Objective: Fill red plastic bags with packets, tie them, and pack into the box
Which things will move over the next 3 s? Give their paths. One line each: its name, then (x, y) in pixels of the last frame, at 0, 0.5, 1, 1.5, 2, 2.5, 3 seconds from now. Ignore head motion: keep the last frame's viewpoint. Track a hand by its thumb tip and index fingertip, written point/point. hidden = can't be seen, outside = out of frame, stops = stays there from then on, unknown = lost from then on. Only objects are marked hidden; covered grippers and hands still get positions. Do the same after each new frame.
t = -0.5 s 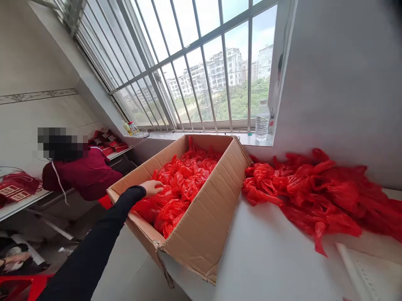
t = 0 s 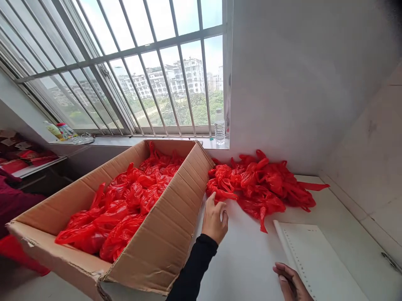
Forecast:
filled red plastic bag: (219, 188) (221, 209) (256, 270) outside outside outside outside
left hand: (225, 216)/(229, 210) (234, 239)/(232, 225) (237, 287)/(248, 263) outside/(260, 300) outside/(240, 286) (224, 284)/(221, 269) outside

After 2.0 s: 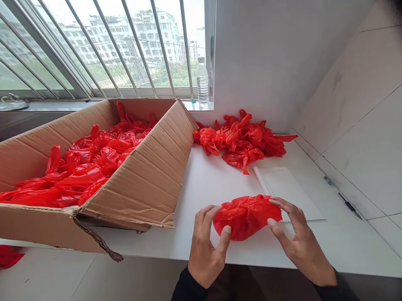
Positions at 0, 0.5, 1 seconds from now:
filled red plastic bag: (246, 217) (240, 218) (255, 216)
left hand: (226, 227)/(222, 210) (209, 211)/(205, 203) (235, 217)/(235, 222)
right hand: (271, 220)/(271, 202) (278, 207)/(275, 202) (284, 203)/(281, 203)

